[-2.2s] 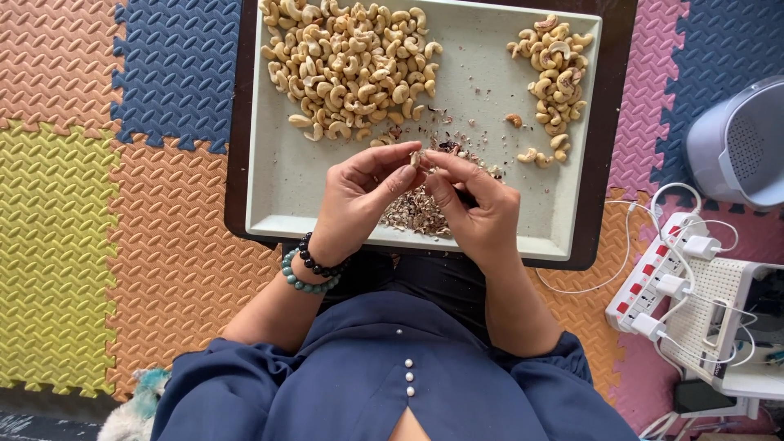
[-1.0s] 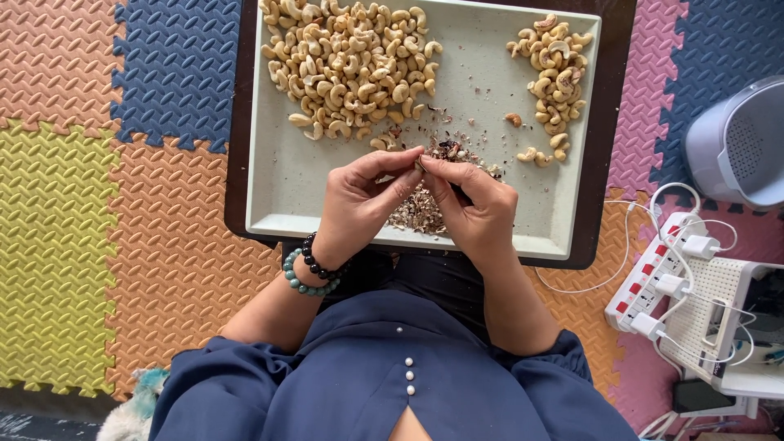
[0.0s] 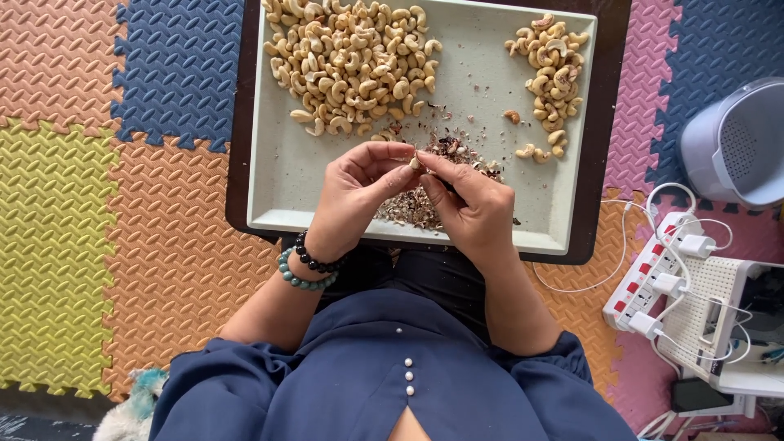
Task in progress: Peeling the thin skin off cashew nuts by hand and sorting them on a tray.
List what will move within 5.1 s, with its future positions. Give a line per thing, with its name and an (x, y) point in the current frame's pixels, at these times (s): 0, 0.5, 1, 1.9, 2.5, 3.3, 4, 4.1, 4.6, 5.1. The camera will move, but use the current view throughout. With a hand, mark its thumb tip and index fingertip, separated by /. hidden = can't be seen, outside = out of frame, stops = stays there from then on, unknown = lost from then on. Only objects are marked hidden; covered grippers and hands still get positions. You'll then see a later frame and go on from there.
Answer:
small black-handled knife: (454, 192) (469, 191) (479, 189) (469, 188) (463, 188) (463, 189) (464, 186) (486, 185) (571, 189) (562, 147)
pale cashew nut: (415, 163) (416, 167) (406, 149) (420, 149) (418, 157) (417, 161) (417, 167) hidden hidden hidden
left hand: (410, 168)/(410, 149) (411, 172)/(415, 154) (396, 148)/(409, 138) (413, 145)/(421, 142) (410, 147)/(420, 149) (409, 152)/(419, 155) (415, 171)/(421, 160) (402, 144)/(404, 130) (382, 147)/(385, 142) (394, 126)/(406, 95)
right hand: (427, 177)/(421, 159) (434, 171)/(429, 160) (444, 167)/(440, 152) (432, 166)/(429, 149) (428, 169)/(424, 157) (427, 165)/(421, 156) (429, 169)/(424, 160) (451, 161)/(449, 152) (543, 152)/(547, 140) (510, 137)/(517, 79)

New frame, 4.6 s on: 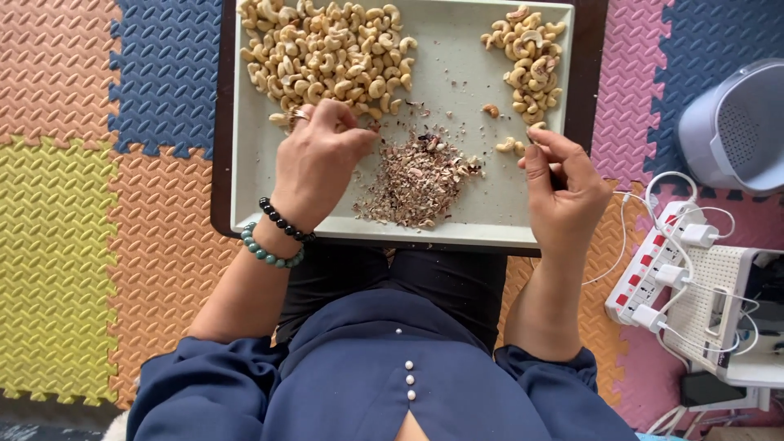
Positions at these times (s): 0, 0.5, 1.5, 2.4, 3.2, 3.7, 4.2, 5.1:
small black-handled knife: (557, 179) (550, 137) (562, 142) (508, 132) (491, 158) (479, 177) (470, 177) (457, 176)
cashew nut with brown skin: (491, 109) (499, 111) (392, 132) hidden (433, 126) (430, 137) (430, 141) (420, 146)
left hand: (368, 143)/(371, 138) (380, 122)/(391, 91) (393, 151)/(398, 128) (418, 134)/(429, 108) (415, 140)/(420, 122) (423, 153)/(425, 122) (422, 157)/(424, 134) (415, 162)/(412, 139)
right hand: (528, 143)/(531, 130) (497, 129)/(500, 70) (528, 153)/(546, 77) (464, 117)/(458, 66) (452, 152)/(445, 115) (441, 160)/(448, 131) (436, 157)/(437, 139) (426, 160)/(421, 138)

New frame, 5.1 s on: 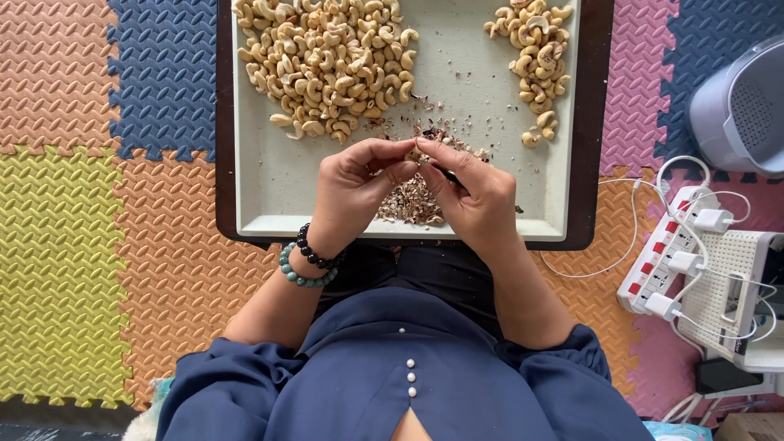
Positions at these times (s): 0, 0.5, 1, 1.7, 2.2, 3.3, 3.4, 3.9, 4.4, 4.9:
left hand: (415, 168)/(412, 145) (415, 169)/(409, 144) (415, 169)/(409, 147) (411, 169)/(406, 140) (398, 153)/(405, 142) (414, 167)/(418, 135) (413, 168)/(413, 137) (418, 171)/(417, 143) stops

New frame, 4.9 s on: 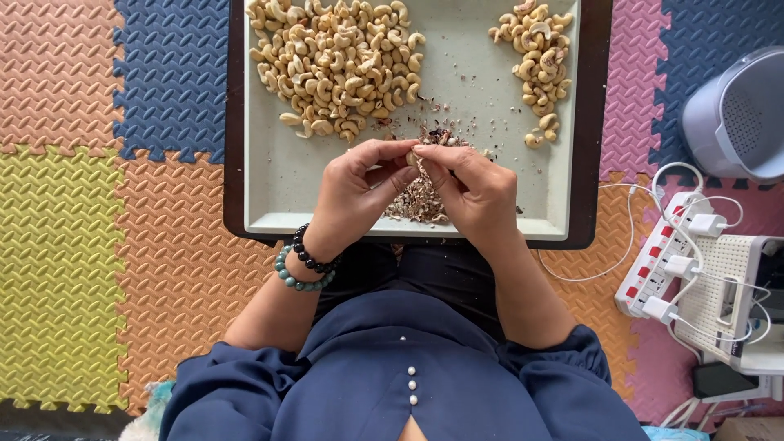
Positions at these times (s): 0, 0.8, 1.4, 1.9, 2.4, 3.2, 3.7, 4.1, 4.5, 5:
small black-handled knife: (458, 181) (470, 179) (469, 183) (465, 182) (475, 179) (487, 179) (484, 178) (476, 171) stops
cashew nut with brown skin: (413, 158) (422, 147) (416, 147) (415, 153) (406, 137) hidden hidden hidden hidden hidden
pale cashew nut: (533, 140) (533, 140) (533, 140) (533, 140) (533, 140) (466, 132) (427, 128) (424, 135) (418, 133) (427, 125)
left hand: (419, 172)/(415, 145) (422, 157)/(425, 132) (409, 142)/(419, 132) (408, 145)/(422, 137) (397, 131)/(410, 123) (438, 169)/(450, 145) (426, 153)/(420, 116) (430, 147)/(423, 113) (415, 140)/(417, 122) (420, 132)/(424, 120)
right hand: (425, 161)/(420, 149) (429, 157)/(426, 134) (434, 161)/(426, 149) (429, 163)/(424, 154) (440, 157)/(435, 144) (441, 179)/(452, 133) (444, 158)/(442, 123) (434, 148)/(435, 127) (429, 155)/(426, 136) (440, 140)/(434, 125)

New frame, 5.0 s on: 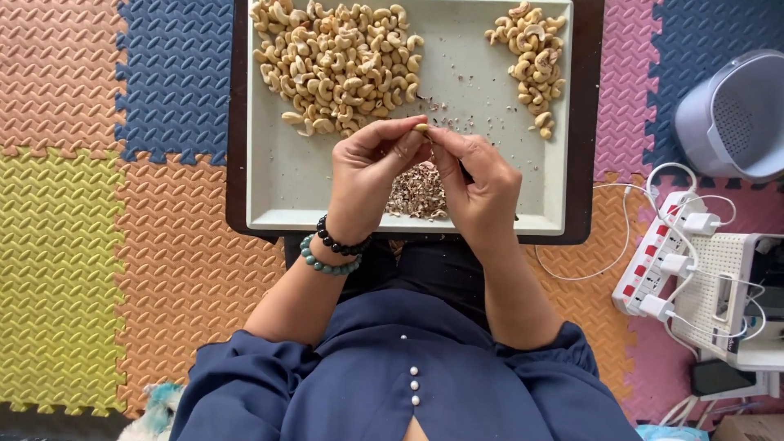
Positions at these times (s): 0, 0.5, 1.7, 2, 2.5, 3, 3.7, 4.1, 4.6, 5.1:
small black-handled knife: (468, 175) (466, 167) (474, 176) (455, 175) (460, 180) (458, 171) (461, 170) (453, 180) (452, 180) (467, 179)
pale cashew nut: (421, 127) (417, 121) (414, 139) (411, 138) (407, 142) (409, 144) (409, 139) (407, 146) (406, 148) hidden
left hand: (416, 135)/(419, 122) (410, 129)/(415, 114) (411, 150)/(408, 128) (414, 154)/(404, 127) (412, 160)/(402, 133) (410, 157)/(406, 132) (399, 137)/(403, 127) (398, 142)/(408, 140) (398, 146)/(403, 146) (380, 118)/(380, 118)
right hand: (435, 143)/(429, 128) (439, 136)/(436, 115) (426, 149)/(419, 129) (420, 148)/(419, 130) (416, 152)/(411, 131) (421, 146)/(415, 134) (428, 148)/(424, 127) (421, 159)/(413, 141) (420, 161)/(414, 143) (437, 147)/(425, 135)

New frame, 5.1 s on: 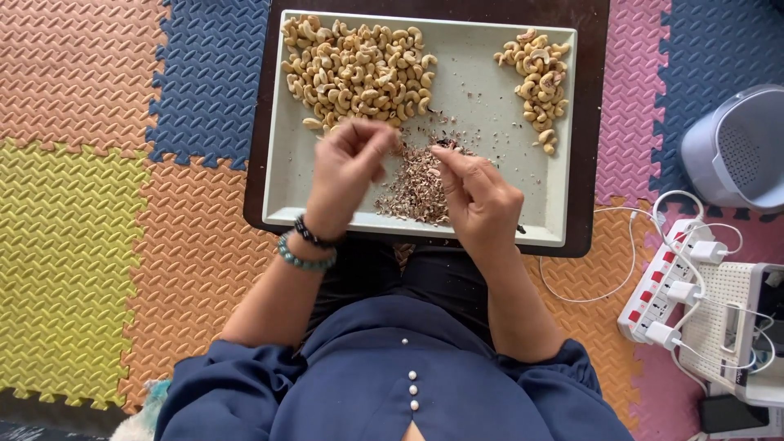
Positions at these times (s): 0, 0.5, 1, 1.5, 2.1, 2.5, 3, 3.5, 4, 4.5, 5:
small black-handled knife: (473, 194) (489, 192) (481, 200) (472, 207) (485, 200) (471, 208) (465, 206) (479, 209) (466, 206) (461, 207) (476, 206)
pale cashew nut: hidden hidden (417, 159) (421, 163) (360, 125) hidden hidden hidden hidden hidden hidden
cashew nut with patchy skin: hidden hidden hidden hidden hidden (414, 169) (419, 173) (420, 182) (419, 173) (417, 176) (416, 185)
left hand: (392, 135)/(392, 135) (395, 141)/(400, 126) (415, 169)/(429, 132) (418, 167)/(428, 135) (357, 136)/(354, 106) (419, 178)/(414, 146) (421, 178)/(420, 155) (419, 191)/(419, 162) (419, 187)/(418, 157) (420, 185)/(416, 157) (420, 199)/(416, 172)
right hand: (446, 163)/(434, 151) (465, 167)/(462, 150) (450, 177)/(448, 158) (437, 188)/(438, 176) (449, 177)/(449, 162) (433, 188)/(431, 167) (429, 187)/(429, 164) (433, 186)/(424, 177) (430, 184)/(423, 171) (421, 188)/(422, 170) (431, 193)/(424, 176)

